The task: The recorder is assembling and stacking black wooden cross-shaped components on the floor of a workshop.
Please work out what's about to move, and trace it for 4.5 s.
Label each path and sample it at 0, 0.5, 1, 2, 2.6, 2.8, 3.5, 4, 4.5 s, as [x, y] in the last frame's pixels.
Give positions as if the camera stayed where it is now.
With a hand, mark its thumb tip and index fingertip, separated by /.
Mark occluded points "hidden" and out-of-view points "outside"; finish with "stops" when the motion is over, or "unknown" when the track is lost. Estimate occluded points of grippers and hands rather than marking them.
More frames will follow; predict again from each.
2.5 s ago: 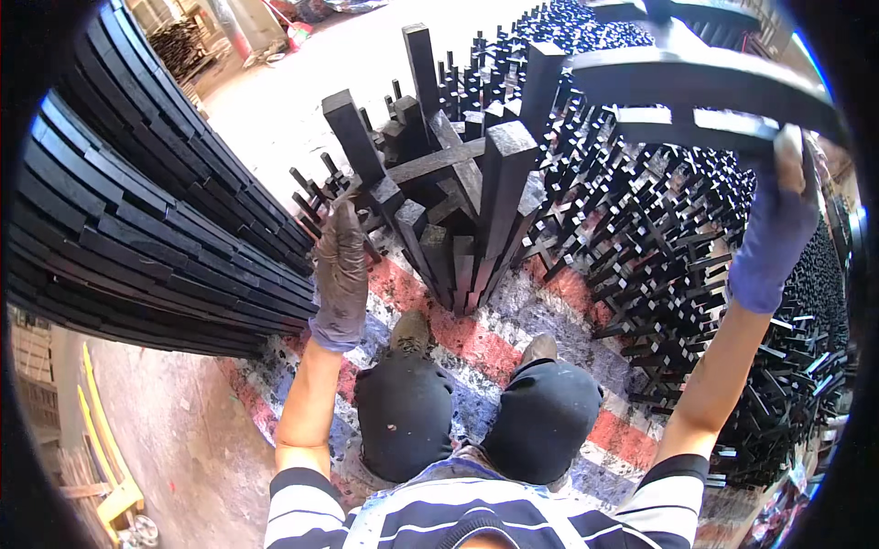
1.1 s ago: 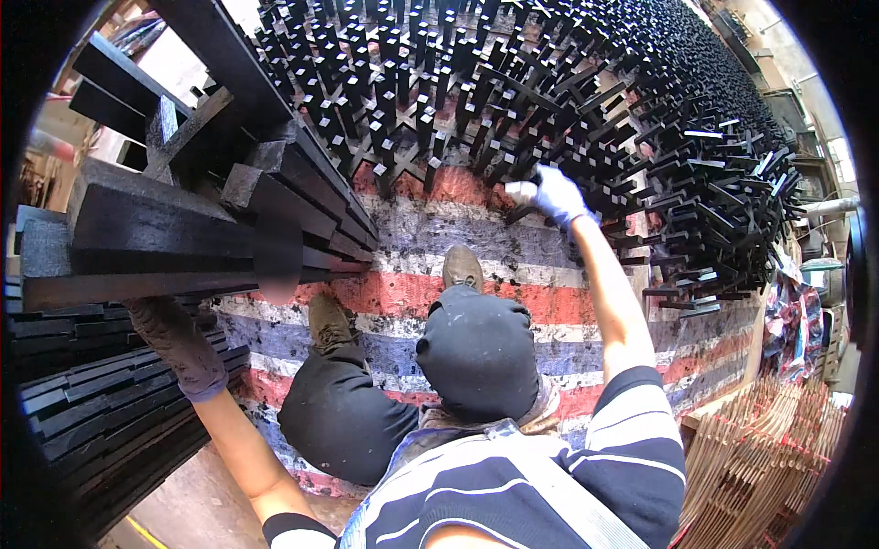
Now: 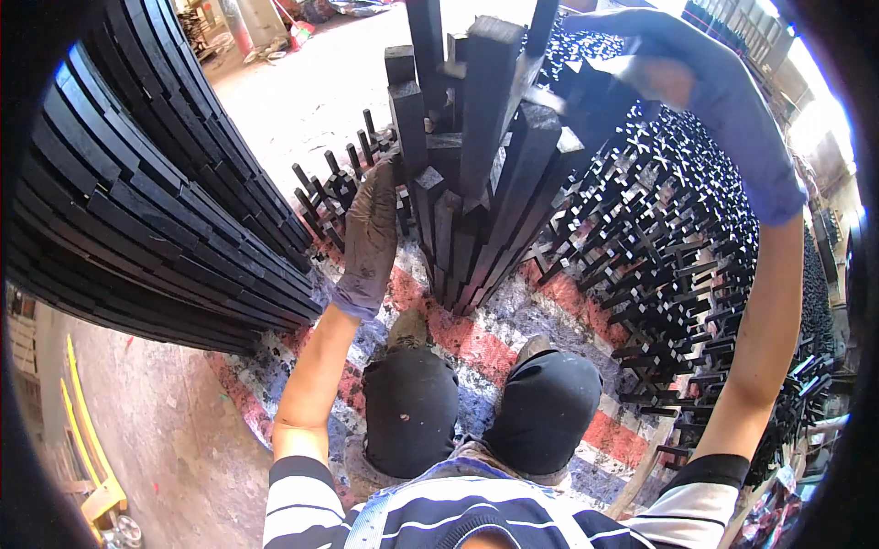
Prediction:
black wooden cross stand: [543, 82] [516, 59] [399, 95] hidden hidden hidden hidden hidden hidden
black wooden cross stand: hidden hidden [641, 350] [641, 347] [719, 41] [608, 6] hidden hidden hidden
black wooden cross stand: hidden hidden hidden hidden hidden hidden hidden [651, 398] [677, 269]
left hand: [387, 174]/[402, 158] [356, 127]/[394, 121] [290, 164]/[302, 154] [353, 150]/[361, 129] [389, 140]/[399, 116] [400, 141]/[406, 117] [345, 111]/[358, 99] [310, 148]/[331, 146] [343, 125]/[364, 118]
right hand: [766, 217]/[759, 160] [715, 148]/[710, 119] [643, 226]/[647, 204] [659, 342]/[666, 340] unknown

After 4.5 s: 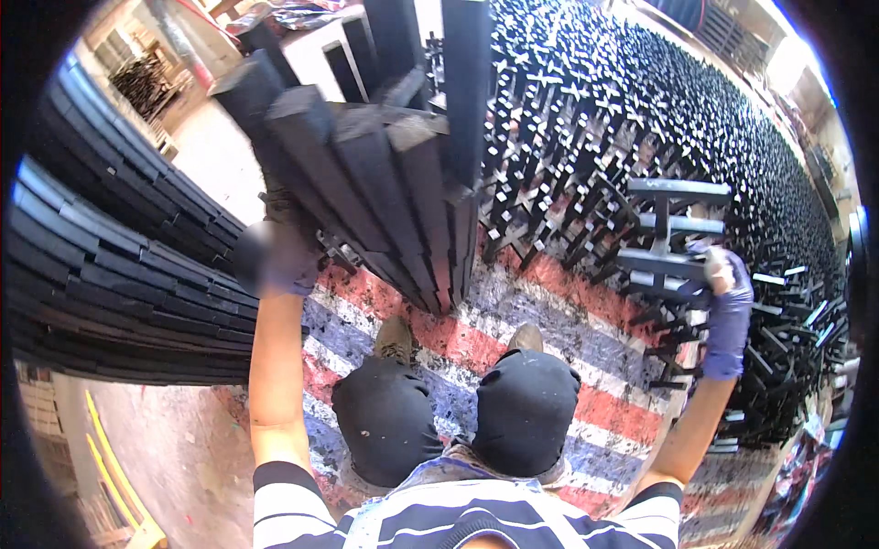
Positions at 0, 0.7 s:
black wooden cross stand: [663, 240] outside
left hand: [267, 158]/[296, 141] [289, 143]/[328, 120]
right hand: [715, 261]/[706, 252] outside

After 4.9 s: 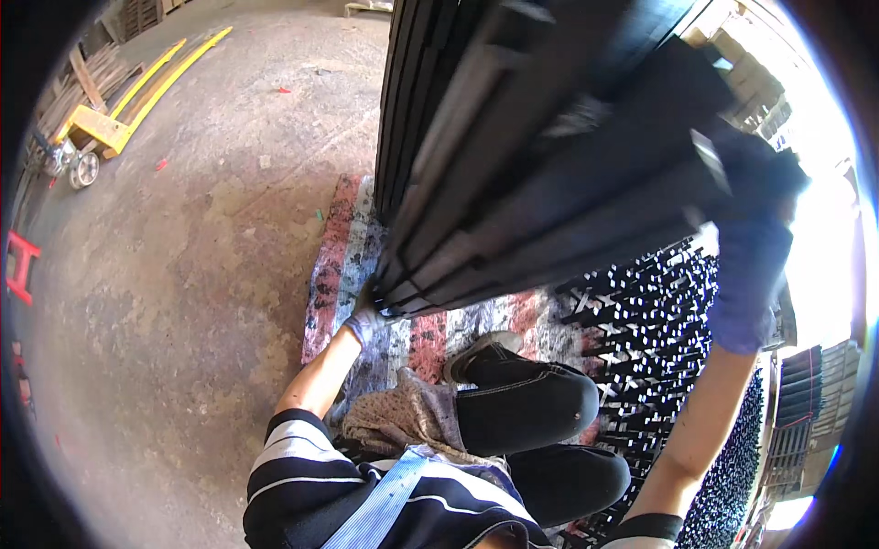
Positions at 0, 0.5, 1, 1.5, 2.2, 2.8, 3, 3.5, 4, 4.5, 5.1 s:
tall stack of nested black wooden crosses: [529, 172] [454, 133] [251, 145] stops
black wooden cross stand: hidden hidden hidden hidden hidden [581, 295] [584, 299] [598, 338] [589, 363] [603, 361] [603, 361]
black wooden cross stand: hidden hidden hidden hidden hidden hidden [620, 395] [616, 402] [592, 386] [560, 385] [557, 378]
left hand: [384, 273]/[405, 275] [380, 243]/[402, 248] [369, 277]/[375, 291] [496, 277]/[505, 246] [509, 231]/[525, 194] [572, 322]/[582, 295] [584, 325]/[587, 311] [562, 340]/[572, 339] [547, 360]/[561, 354] [547, 372]/[573, 346] [537, 372]/[555, 353]
right hand: [751, 198]/[760, 152] outside [676, 239]/[667, 211] [591, 406]/[588, 394] [593, 406]/[584, 398] [583, 411]/[573, 414] [605, 398]/[621, 396] [622, 406]/[621, 409] [606, 429]/[616, 419] [580, 422]/[577, 408] [613, 407]/[634, 402]

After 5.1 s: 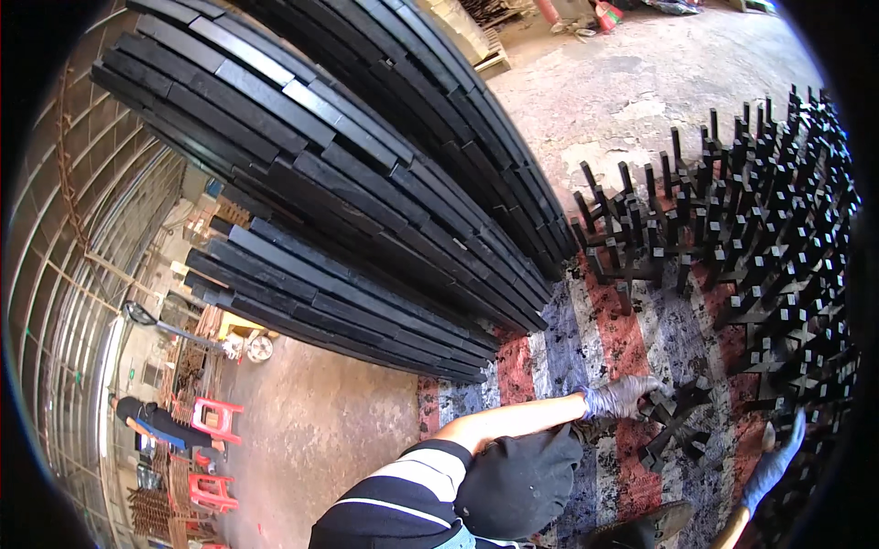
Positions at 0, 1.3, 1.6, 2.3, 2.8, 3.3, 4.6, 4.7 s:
black wooden cross stand: hidden hidden hidden [825, 373] [691, 415] [691, 406] hidden hidden
left hand: [647, 425]/[669, 391] [636, 413]/[647, 378] [647, 354]/[647, 339] [642, 410]/[659, 370] [649, 417]/[663, 375] [645, 431]/[667, 335] [646, 424]/[675, 360] [642, 431]/[670, 369]
right hand: [777, 427]/[804, 408] [681, 489]/[684, 478] [690, 456]/[688, 439] unknown

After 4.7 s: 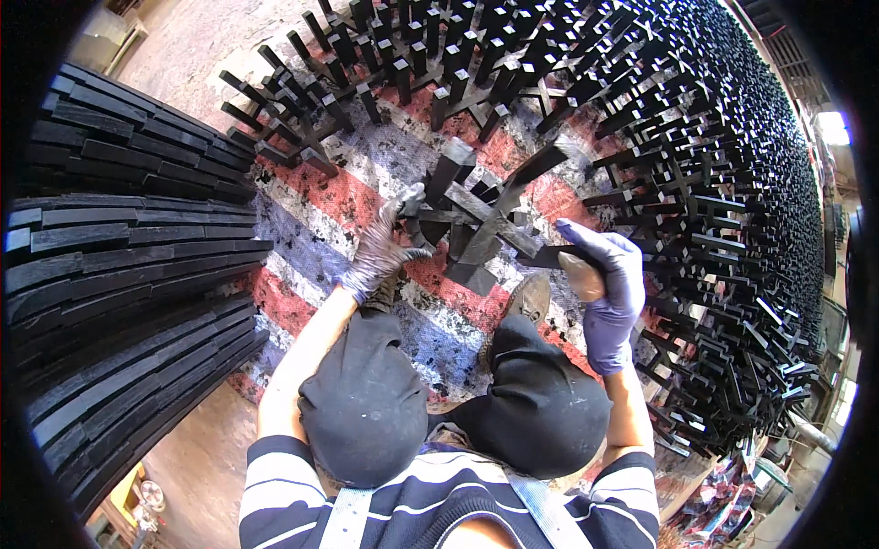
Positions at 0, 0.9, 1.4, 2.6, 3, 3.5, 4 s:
black wooden cross stand: [492, 221] [458, 209] [459, 207] hidden hidden hidden hidden
black wooden cross stand: hidden hidden hidden [461, 209] [449, 200] [441, 209] [441, 209]
left hand: [431, 258]/[412, 188] [418, 269]/[386, 202] [420, 263]/[400, 169] [406, 249]/[372, 185] [383, 225]/[370, 148] [416, 238]/[402, 177] [412, 242]/[379, 187]
right hand: [571, 264]/[574, 232] [522, 240]/[514, 212] [518, 237]/[509, 208] [538, 253]/[533, 212] [515, 232]/[502, 195] [616, 191]/[646, 180] [604, 172]/[608, 177]

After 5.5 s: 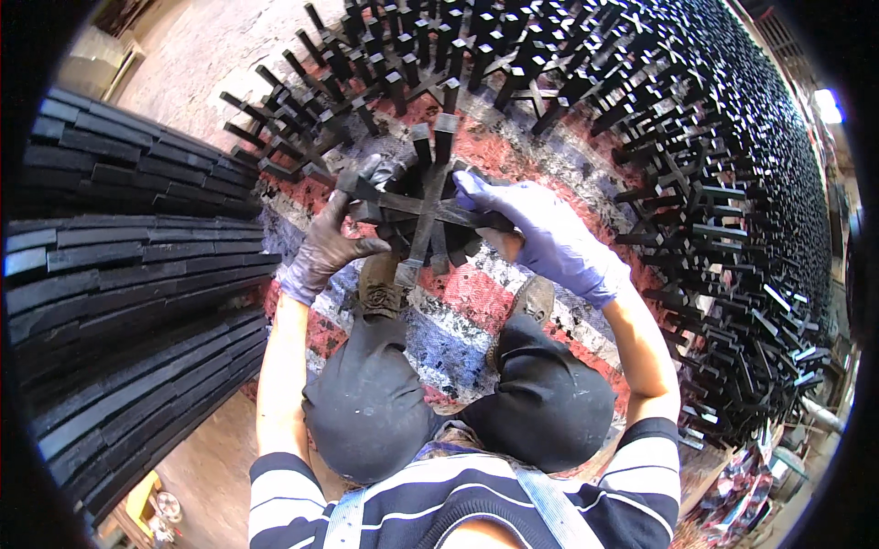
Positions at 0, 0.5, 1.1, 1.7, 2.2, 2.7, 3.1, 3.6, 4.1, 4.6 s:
black wooden cross stand: hidden [691, 240] [635, 225] [562, 172] [431, 211] [425, 211] [429, 221] stops
black wooden cross stand: hidden hidden hidden hidden hidden hidden [689, 200] [659, 179] [643, 181] [609, 151]
left hand: [388, 251]/[360, 172] [348, 240]/[344, 212] [366, 236]/[352, 192] [390, 241]/[364, 199] [388, 257]/[350, 192] [373, 254]/[335, 187] [355, 248]/[354, 200] [354, 268]/[340, 232] [388, 272]/[359, 229] [406, 272]/[368, 211]
right hand: [494, 232]/[474, 191] [515, 211]/[575, 136] [615, 233]/[630, 232] [662, 255]/[672, 218] [521, 245]/[513, 193] [490, 242]/[483, 190] [487, 238]/[512, 142] [629, 191]/[653, 175] [618, 186]/[645, 164] [697, 231]/[707, 201]

